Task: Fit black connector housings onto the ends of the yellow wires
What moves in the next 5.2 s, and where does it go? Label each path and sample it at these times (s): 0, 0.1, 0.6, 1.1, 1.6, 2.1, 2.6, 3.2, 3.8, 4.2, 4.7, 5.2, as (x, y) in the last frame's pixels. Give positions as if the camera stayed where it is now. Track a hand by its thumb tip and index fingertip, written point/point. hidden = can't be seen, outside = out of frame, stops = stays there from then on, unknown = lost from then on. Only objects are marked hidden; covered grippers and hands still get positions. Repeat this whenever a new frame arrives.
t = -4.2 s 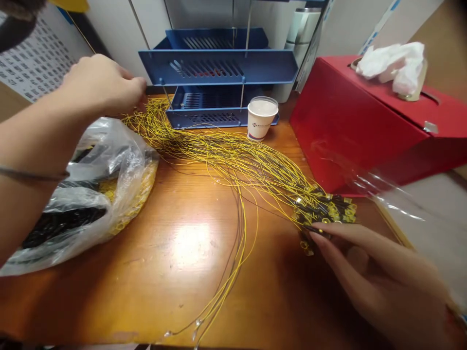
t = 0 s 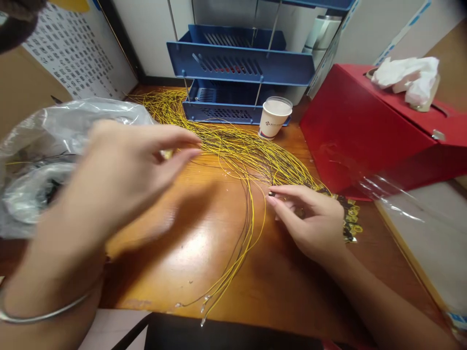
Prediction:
yellow and black wire pair with black connector housing: (271, 193) (272, 194) (275, 182) (284, 184) (279, 185) (277, 186) (277, 189) (271, 191) (270, 191) (269, 192) (269, 199) (270, 206)
small yellow plastic ring: hidden (254, 171) (268, 185) (267, 191) (270, 194) (272, 197) (271, 197) (272, 202) (272, 203) (273, 205) (272, 211) (272, 213)
left hand: (215, 161)/(214, 152) (252, 171)/(251, 167) (265, 186)/(267, 174) (270, 198)/(268, 188) (272, 200)/(272, 194) (272, 202)/(274, 196) (272, 202)/(274, 196) (272, 209)/(271, 204) (272, 209)/(268, 204) (270, 212)/(270, 208) (276, 216)/(273, 194) (277, 221)/(279, 209)
right hand: (272, 199)/(269, 191) (272, 199)/(268, 191) (271, 191)/(275, 173) (277, 190)/(276, 190) (275, 192)/(272, 196) (276, 190)/(272, 200) (276, 191)/(270, 201) (275, 190)/(280, 212) (273, 190)/(281, 213) (273, 191)/(277, 211) (270, 206)/(277, 215) (268, 210)/(277, 219)

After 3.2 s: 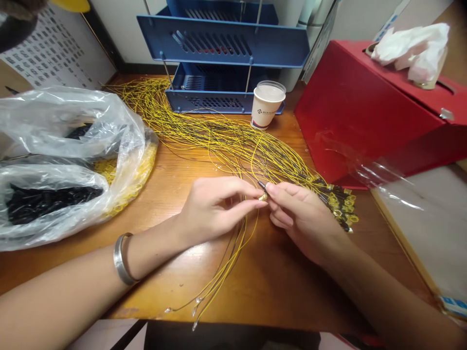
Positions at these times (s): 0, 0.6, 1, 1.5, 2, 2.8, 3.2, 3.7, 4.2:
yellow and black wire pair with black connector housing: (262, 186) (261, 186) (260, 187) (260, 194) (261, 202) (260, 200) (259, 196) (274, 215) (274, 212)
small yellow plastic ring: (263, 197) (263, 198) (264, 201) (263, 207) (263, 209) (261, 207) (260, 202) (271, 221) (272, 219)
left hand: (264, 206)/(263, 200) (263, 205)/(259, 200) (262, 208)/(261, 204) (268, 212)/(264, 189) (269, 218)/(271, 205) (269, 218)/(262, 207) (271, 215)/(266, 202) (275, 235)/(289, 216) (278, 231)/(285, 214)
right hand: (266, 184)/(273, 207) (264, 184)/(273, 208) (264, 186)/(269, 207) (261, 202)/(269, 211) (258, 206)/(269, 216) (261, 199)/(262, 213) (262, 203)/(262, 207) (268, 213)/(280, 241) (270, 215)/(281, 237)

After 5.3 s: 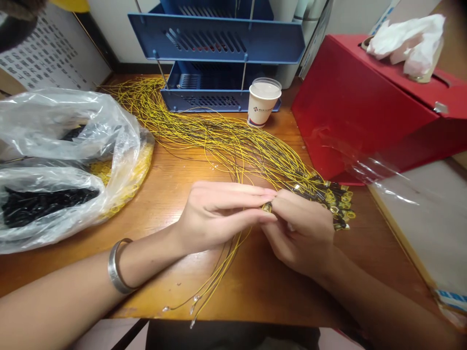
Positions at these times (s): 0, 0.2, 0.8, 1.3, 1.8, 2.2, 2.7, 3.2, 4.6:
left hand: (270, 218)/(278, 207) (266, 210)/(273, 202) (264, 212)/(273, 202) (266, 214)/(274, 207) (265, 216)/(271, 207) (267, 217)/(269, 210) (268, 218)/(270, 212) (266, 214)/(270, 203) (268, 218)/(284, 206)
right hand: (262, 210)/(282, 234) (258, 207)/(269, 226) (263, 207)/(284, 232) (260, 211)/(283, 233) (261, 209)/(268, 230) (262, 211)/(276, 235) (262, 212)/(281, 234) (260, 207)/(271, 229) (263, 212)/(284, 234)

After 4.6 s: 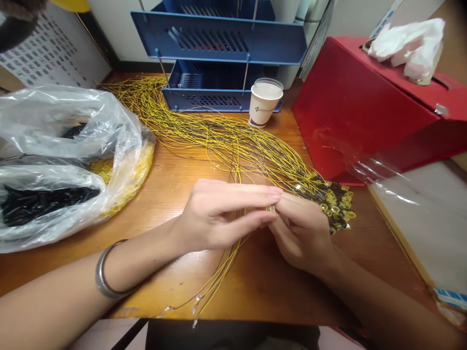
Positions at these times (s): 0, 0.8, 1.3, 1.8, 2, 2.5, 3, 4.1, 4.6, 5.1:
yellow and black wire pair with black connector housing: (271, 207) (281, 184) (288, 177) (313, 193) hidden hidden hidden hidden hidden hidden
small yellow plastic ring: (271, 209) (301, 191) hidden hidden hidden hidden hidden hidden hidden hidden
yellow and black wire pair with clear tip: hidden hidden hidden hidden hidden (210, 260) (193, 264) (257, 195) (259, 220) (255, 252)
left hand: (271, 217)/(287, 205) (263, 201)/(265, 164) (245, 194)/(238, 192) (246, 250)/(223, 234) (244, 233)/(222, 222) (247, 218)/(221, 210) (249, 204)/(224, 211) (238, 173)/(215, 203) (254, 221)/(269, 197) (246, 234)/(263, 226)
right hand: (265, 211)/(286, 233) (282, 181)/(283, 175) (290, 179)/(286, 177) (317, 196)/(316, 193) (274, 213)/(275, 216) (221, 261)/(222, 256) (200, 261)/(216, 267) (268, 204)/(272, 212) unknown

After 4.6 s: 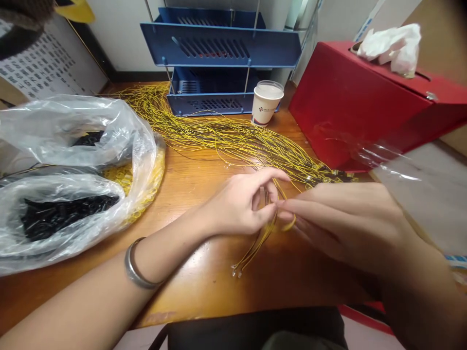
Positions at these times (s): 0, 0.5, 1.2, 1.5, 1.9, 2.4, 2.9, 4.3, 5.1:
yellow and black wire pair with clear tip: (283, 209) (285, 239) (285, 187) (305, 181) (288, 177) (289, 180) (289, 177) (279, 179) (278, 184)
left hand: (278, 210)/(289, 186) (271, 225)/(285, 216) (262, 178)/(249, 188) (275, 188)/(255, 194) (271, 185)/(255, 193) (271, 183)/(256, 189) (269, 179)/(254, 187) (268, 182)/(256, 190) (272, 185)/(257, 192)

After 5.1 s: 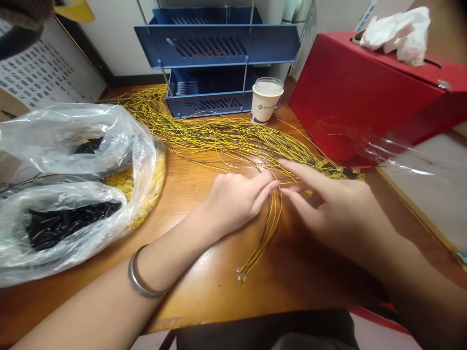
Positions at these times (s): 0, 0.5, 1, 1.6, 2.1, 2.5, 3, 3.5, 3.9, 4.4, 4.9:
yellow and black wire pair with clear tip: (282, 184) (283, 182) (296, 175) (273, 198) (292, 187) (276, 196) (278, 193) (277, 192) (281, 191) (273, 202) (274, 197)
left hand: (275, 185)/(261, 192) (276, 185)/(259, 192) (268, 176)/(256, 185) (285, 216)/(268, 224) (307, 230)/(296, 217) (275, 163)/(272, 167) (286, 176)/(283, 182) (284, 174)/(283, 182) (286, 176)/(291, 187) (288, 177)/(287, 183) (285, 173)/(279, 178)
right hand: (293, 187)/(284, 162) (295, 183)/(294, 149) (307, 181)/(302, 179) (282, 202)/(270, 191) (289, 186)/(289, 195) (276, 204)/(277, 214) (275, 194)/(275, 200) (273, 196)/(272, 202) (281, 186)/(277, 187) (268, 206)/(271, 218) (269, 201)/(273, 211)

